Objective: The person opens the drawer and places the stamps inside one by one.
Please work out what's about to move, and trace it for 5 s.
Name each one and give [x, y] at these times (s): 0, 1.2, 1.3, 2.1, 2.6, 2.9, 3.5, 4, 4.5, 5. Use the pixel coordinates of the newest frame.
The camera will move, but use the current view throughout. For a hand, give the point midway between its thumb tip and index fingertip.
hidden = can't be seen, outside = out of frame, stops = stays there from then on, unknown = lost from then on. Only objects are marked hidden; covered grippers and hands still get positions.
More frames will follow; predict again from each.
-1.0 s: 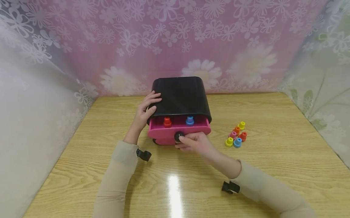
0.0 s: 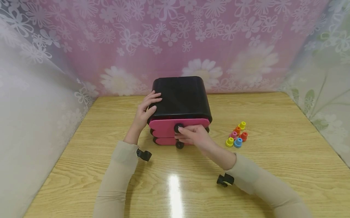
pink drawer with black knob: [178, 135] [178, 135] [178, 135] [178, 135] [178, 135] [178, 135] [179, 134] [179, 138] [179, 144] [180, 155]
right hand: [181, 132] [183, 134] [184, 135] [186, 143] [184, 144] [182, 141] [181, 140] [181, 145] [182, 152] [182, 162]

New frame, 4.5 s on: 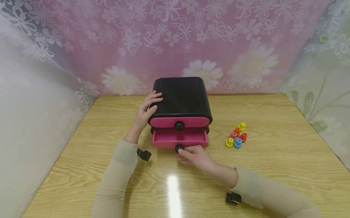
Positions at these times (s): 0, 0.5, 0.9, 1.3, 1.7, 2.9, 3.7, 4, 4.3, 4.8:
pink drawer with black knob: [180, 144] [180, 154] [181, 155] [180, 156] [181, 162] [181, 166] stops
right hand: [182, 152] [182, 162] [182, 163] [182, 165] [183, 171] [183, 175] [191, 181] [197, 172] [211, 157] [228, 145]

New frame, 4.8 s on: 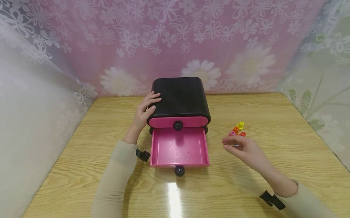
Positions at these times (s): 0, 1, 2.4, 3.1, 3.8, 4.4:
red stamp: [243, 134] [243, 134] [243, 137] [245, 132] [237, 133] [222, 138]
right hand: [226, 145] [244, 133] [245, 134] [249, 130] [242, 131] [226, 136]

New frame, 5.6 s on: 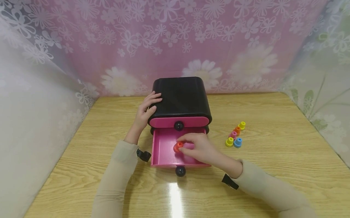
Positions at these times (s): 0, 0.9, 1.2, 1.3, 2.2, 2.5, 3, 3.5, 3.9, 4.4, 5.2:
red stamp: [178, 147] [170, 153] stops
right hand: [182, 146] [172, 152] [172, 153] [172, 153] [184, 148] [197, 145] [226, 139] [244, 136] stops

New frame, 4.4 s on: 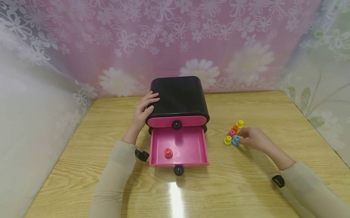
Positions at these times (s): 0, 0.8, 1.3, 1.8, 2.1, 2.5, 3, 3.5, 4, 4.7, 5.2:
blue stamp: [236, 141] [236, 139] [233, 138] [220, 139] [210, 140] [196, 144] [188, 146] stops
right hand: [240, 138] [240, 137] [238, 137] [226, 138] [215, 140] [201, 144] [193, 147] [191, 149] [190, 149] [192, 151] [192, 165]

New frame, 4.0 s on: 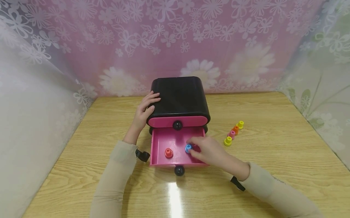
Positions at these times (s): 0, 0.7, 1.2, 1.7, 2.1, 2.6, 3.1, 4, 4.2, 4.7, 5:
pink drawer with black knob: [180, 165] [180, 165] [180, 165] [180, 165] [180, 165] [180, 165] [180, 160] [179, 147] [179, 142] [179, 136] [179, 132]
red stamp: [169, 153] [169, 153] [169, 153] [169, 153] [169, 153] [169, 153] [169, 148] [169, 137] [169, 132] hidden hidden
blue stamp: [189, 148] [189, 149] [189, 149] [189, 149] [189, 149] [189, 149] [190, 144] [188, 133] [188, 130] hidden hidden
right hand: [191, 149] [193, 151] [193, 165] [192, 180] [188, 179] [184, 177] [184, 168] [184, 155] [183, 151] [184, 143] [184, 140]

